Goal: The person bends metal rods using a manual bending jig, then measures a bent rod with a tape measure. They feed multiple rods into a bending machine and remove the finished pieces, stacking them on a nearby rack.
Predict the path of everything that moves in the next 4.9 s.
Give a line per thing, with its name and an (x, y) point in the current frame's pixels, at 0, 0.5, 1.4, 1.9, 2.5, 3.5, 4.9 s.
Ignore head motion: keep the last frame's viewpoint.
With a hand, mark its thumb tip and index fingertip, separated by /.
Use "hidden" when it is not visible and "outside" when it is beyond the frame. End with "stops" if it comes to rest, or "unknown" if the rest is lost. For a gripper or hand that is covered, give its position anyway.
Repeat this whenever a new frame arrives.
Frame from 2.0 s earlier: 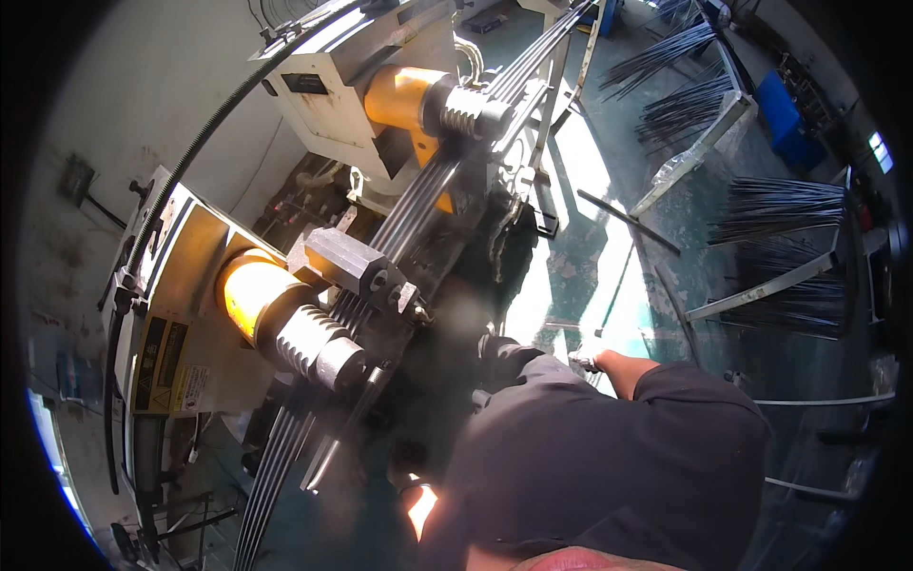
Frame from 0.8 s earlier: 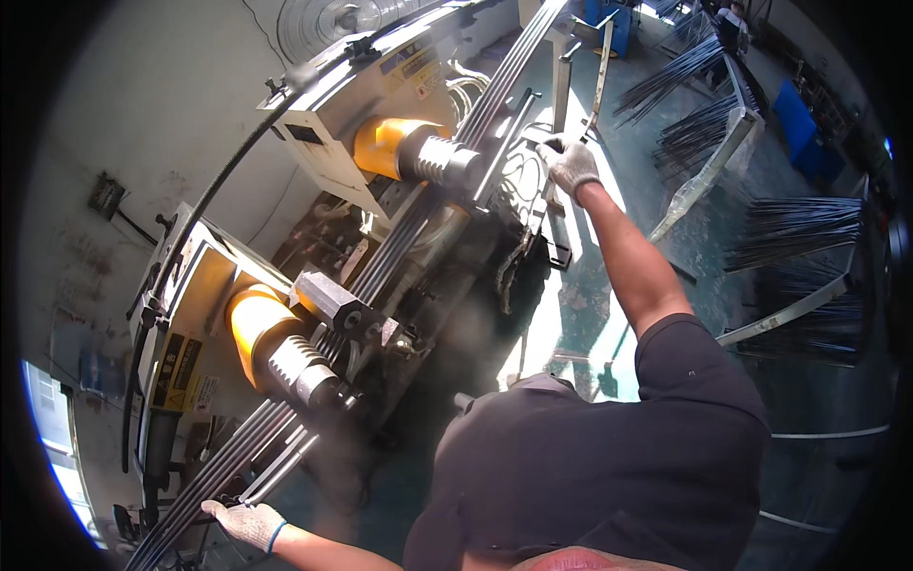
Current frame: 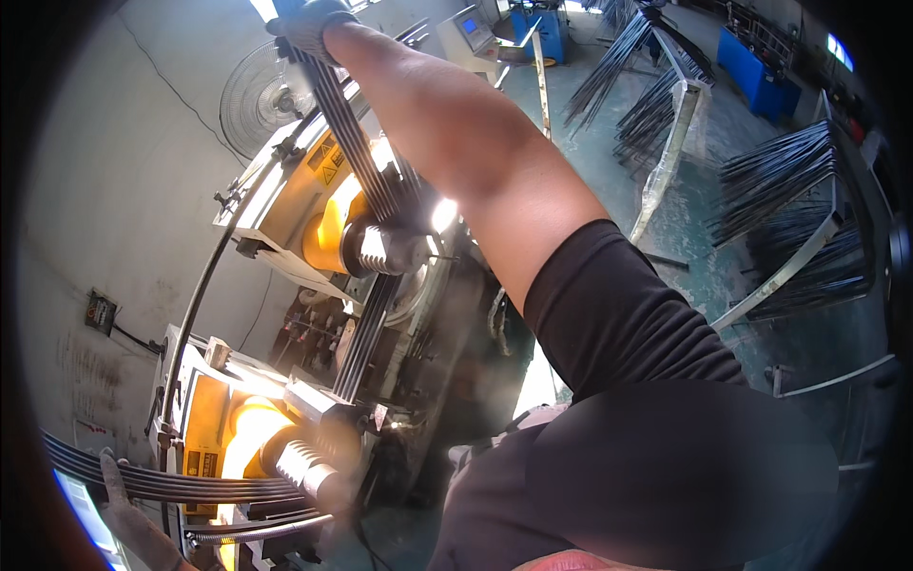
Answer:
bundle of dark metal rods: (367, 331) (367, 339) (374, 348) (379, 340) (380, 343) (376, 368) (830, 265)
left hand: (101, 462)/(103, 454) (106, 445)/(110, 438) (116, 438)/(107, 427) (127, 449)/(114, 446) (125, 444)/(116, 442) (117, 451)/(122, 457) (768, 275)/(767, 252)
right hand: (250, 33)/(269, 53) (207, 97)/(216, 93) (232, 81)/(238, 84) (239, 64)/(244, 72) (256, 74)/(264, 83) (279, 102)/(284, 106) (772, 259)/(763, 255)

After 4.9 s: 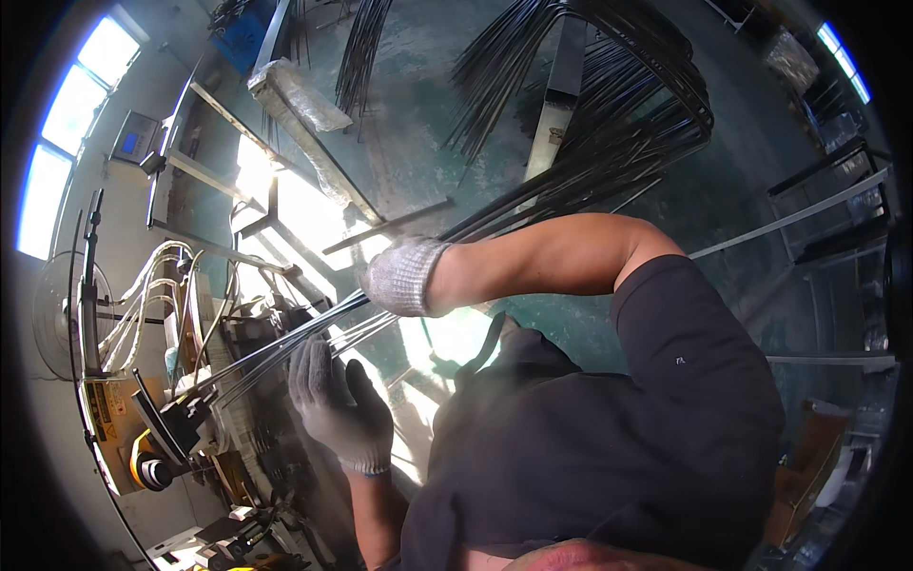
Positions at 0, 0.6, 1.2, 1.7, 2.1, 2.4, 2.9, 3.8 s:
bundle of dark metal rods: (571, 178) (599, 51) (596, 64) (608, 21) (605, 25) (609, 38) outside hidden
single U-shaped metal rod: hidden hidden hidden (532, 82) (542, 126) (551, 194) (513, 223) (585, 219)
left hand: (352, 364)/(326, 344) (405, 165)/(405, 159) (425, 200)/(419, 188) (456, 148)/(456, 153) (447, 181)/(443, 183) (474, 176)/(472, 175) (474, 206)/(473, 203) (500, 241)/(493, 242)
right hand: (389, 293)/(385, 284) (458, 139)/(457, 137) (433, 158)/(431, 153) (606, 35)/(618, 24) (569, 74)/(563, 70) (559, 33)/(587, 43) outside (610, 218)/(611, 215)

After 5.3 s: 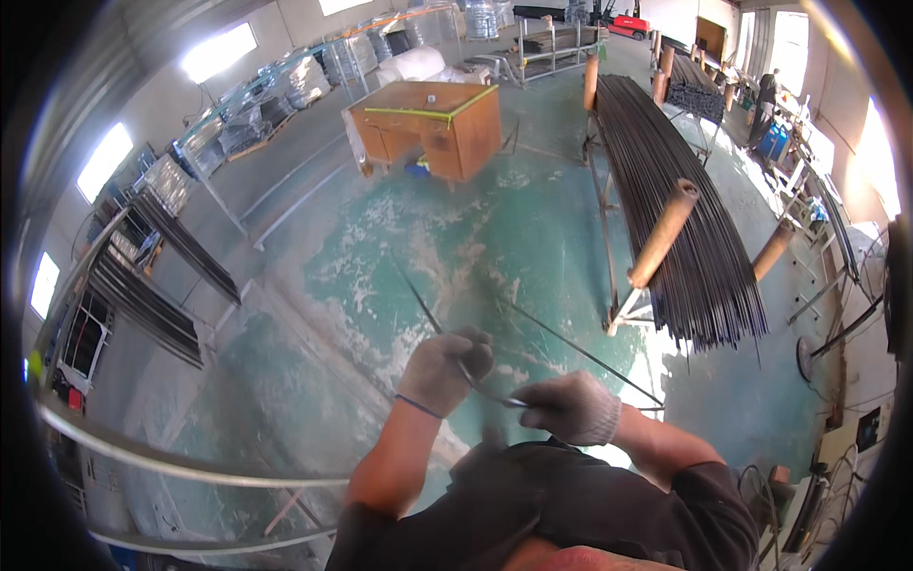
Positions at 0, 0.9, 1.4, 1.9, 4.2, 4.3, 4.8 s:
single U-shaped metal rod: (511, 403) (498, 198) (477, 134) (442, 63) (477, 109) stops
left hand: (461, 340)/(473, 330) (430, 160)/(435, 154) (418, 123)/(420, 117) (439, 72)/(445, 68) (464, 115)/(462, 117) stops
right hand: (529, 419)/(523, 400) (546, 192)/(551, 200) (540, 130)/(539, 117) (484, 110)/(491, 111) (495, 95)/(494, 95) stops

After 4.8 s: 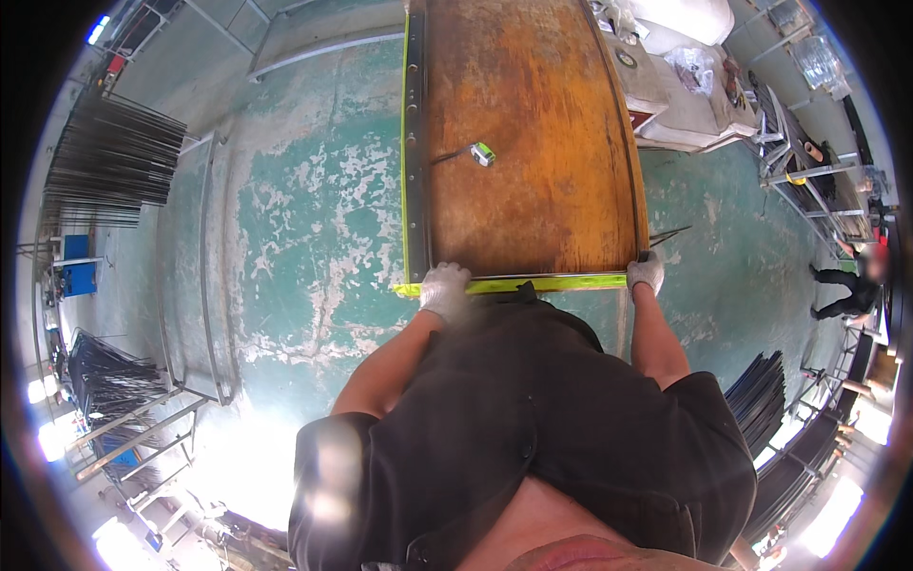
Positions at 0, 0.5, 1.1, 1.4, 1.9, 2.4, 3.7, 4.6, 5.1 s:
single U-shaped metal rod: (542, 276) (541, 275) (610, 268) (688, 273) (563, 264) (529, 256) (540, 275) stops
left hand: (469, 292)/(464, 281) (464, 287)/(461, 283) (469, 267)/(465, 262) (472, 236)/(474, 232) (462, 223)/(460, 218) (431, 216)/(424, 212) (469, 289)/(468, 280) stops
right hand: (637, 264)/(642, 254) (634, 262)/(640, 253) (780, 217)/(748, 171) (748, 198)/(722, 120) (482, 278)/(473, 257) (600, 259)/(610, 241) (633, 257)/(640, 247) stops

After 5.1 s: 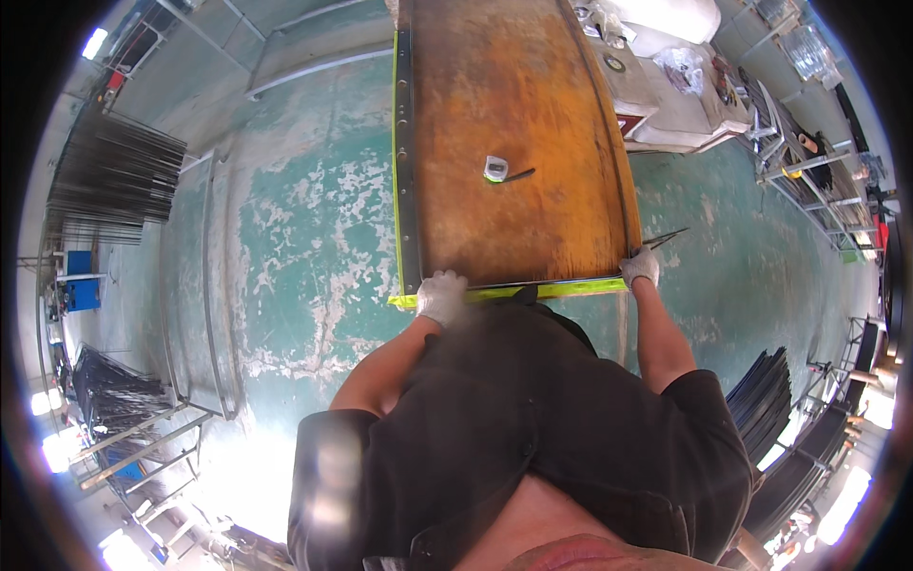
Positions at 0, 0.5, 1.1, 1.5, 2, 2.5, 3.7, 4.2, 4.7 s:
green and silver tape measure: (495, 168) (495, 168) (485, 170) (359, 231) (302, 197) (246, 127) (308, 41) (319, 29) (327, 24)
left hand: (460, 295)/(458, 288) (457, 293)/(456, 287) (411, 275)/(411, 265) (354, 217)/(390, 232) (342, 226)/(341, 212) (297, 164)/(310, 142) (308, 59)/(304, 64) (318, 43)/(312, 48) (325, 38)/(320, 44)
right hand: (627, 262)/(633, 253) (613, 254)/(622, 242) (492, 186)/(498, 169) (377, 260)/(388, 225) (348, 216)/(356, 223) (298, 151)/(305, 156) (561, 29)/(583, 35) stops

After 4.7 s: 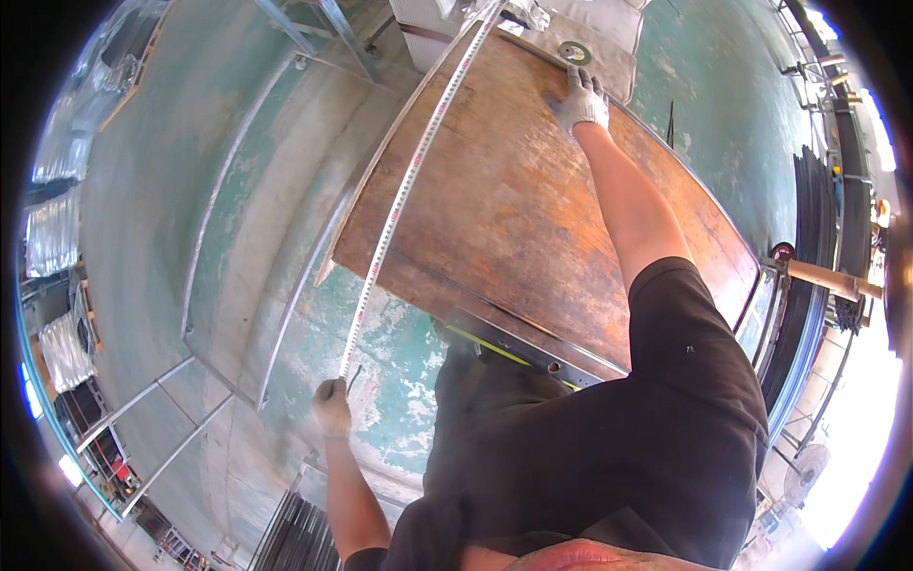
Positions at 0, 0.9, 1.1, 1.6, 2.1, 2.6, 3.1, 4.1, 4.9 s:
green and silver tape measure: (338, 390) (333, 386) (335, 384) (351, 395) (458, 433) (553, 457) (615, 452) stops
left hand: (338, 381)/(341, 388) (338, 376)/(337, 380) (339, 375)/(339, 380) (354, 382)/(358, 391) (459, 420)/(462, 424) (559, 449)/(556, 452) (621, 445)/(613, 447) stops
right hand: (547, 94)/(575, 66) (551, 91)/(578, 61) (552, 89)/(579, 61) (545, 124)/(564, 99) (645, 315)/(661, 289) (676, 332)/(676, 311) (730, 310)/(734, 296) stops

